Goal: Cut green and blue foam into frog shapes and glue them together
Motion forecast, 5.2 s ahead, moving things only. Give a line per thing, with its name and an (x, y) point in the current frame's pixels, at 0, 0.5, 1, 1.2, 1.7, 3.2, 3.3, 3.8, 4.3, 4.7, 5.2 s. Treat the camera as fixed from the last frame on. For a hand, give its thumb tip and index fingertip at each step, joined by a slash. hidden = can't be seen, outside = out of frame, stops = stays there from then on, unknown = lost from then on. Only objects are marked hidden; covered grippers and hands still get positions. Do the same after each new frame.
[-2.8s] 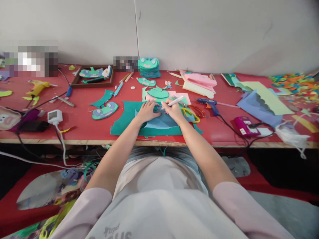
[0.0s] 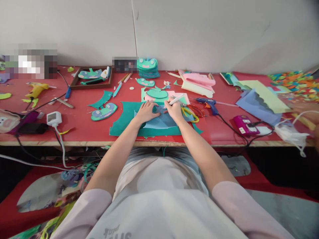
white marker pen: (176, 100) (176, 100) (176, 100) (176, 99) (177, 99) (176, 99) (175, 99) (177, 99) (176, 99) (176, 98) (173, 88)
right hand: (163, 100)/(168, 106) (162, 101)/(167, 106) (163, 101)/(168, 106) (164, 101)/(168, 106) (165, 99)/(169, 105) (163, 101)/(168, 106) (163, 101)/(167, 106) (164, 100)/(168, 105) (162, 100)/(167, 105) (162, 97)/(166, 103) (162, 80)/(158, 88)

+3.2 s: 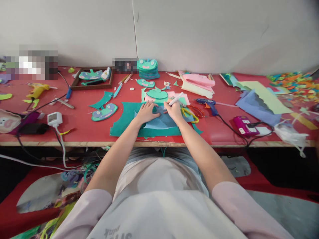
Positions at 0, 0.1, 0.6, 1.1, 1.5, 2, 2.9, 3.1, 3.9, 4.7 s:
white marker pen: (175, 100) (175, 99) (177, 99) (176, 100) (176, 99) (173, 89) (173, 97) stops
right hand: (163, 102)/(168, 107) (162, 102)/(167, 107) (164, 101)/(168, 106) (162, 100)/(167, 106) (162, 98)/(166, 104) (162, 81)/(158, 89) (163, 98)/(165, 104) stops

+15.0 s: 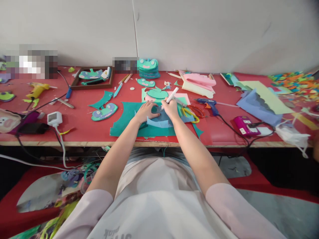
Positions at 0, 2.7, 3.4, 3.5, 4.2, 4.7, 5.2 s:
white marker pen: (171, 96) (118, 109) stops

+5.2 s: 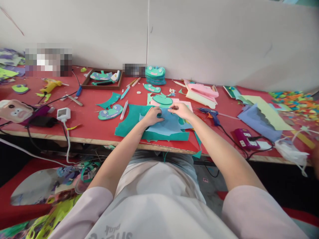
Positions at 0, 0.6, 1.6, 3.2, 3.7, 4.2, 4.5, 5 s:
scissors with yellow and red handles: (191, 116) (191, 116) (191, 116) (195, 103) (200, 110) (198, 103) (192, 107) (188, 108)
right hand: (167, 111)/(169, 110) (169, 117)/(170, 116) (197, 115)/(197, 114) (190, 109)/(197, 103) (198, 115)/(199, 106) (197, 108)/(195, 99) (191, 113)/(190, 104) (188, 113)/(185, 106)

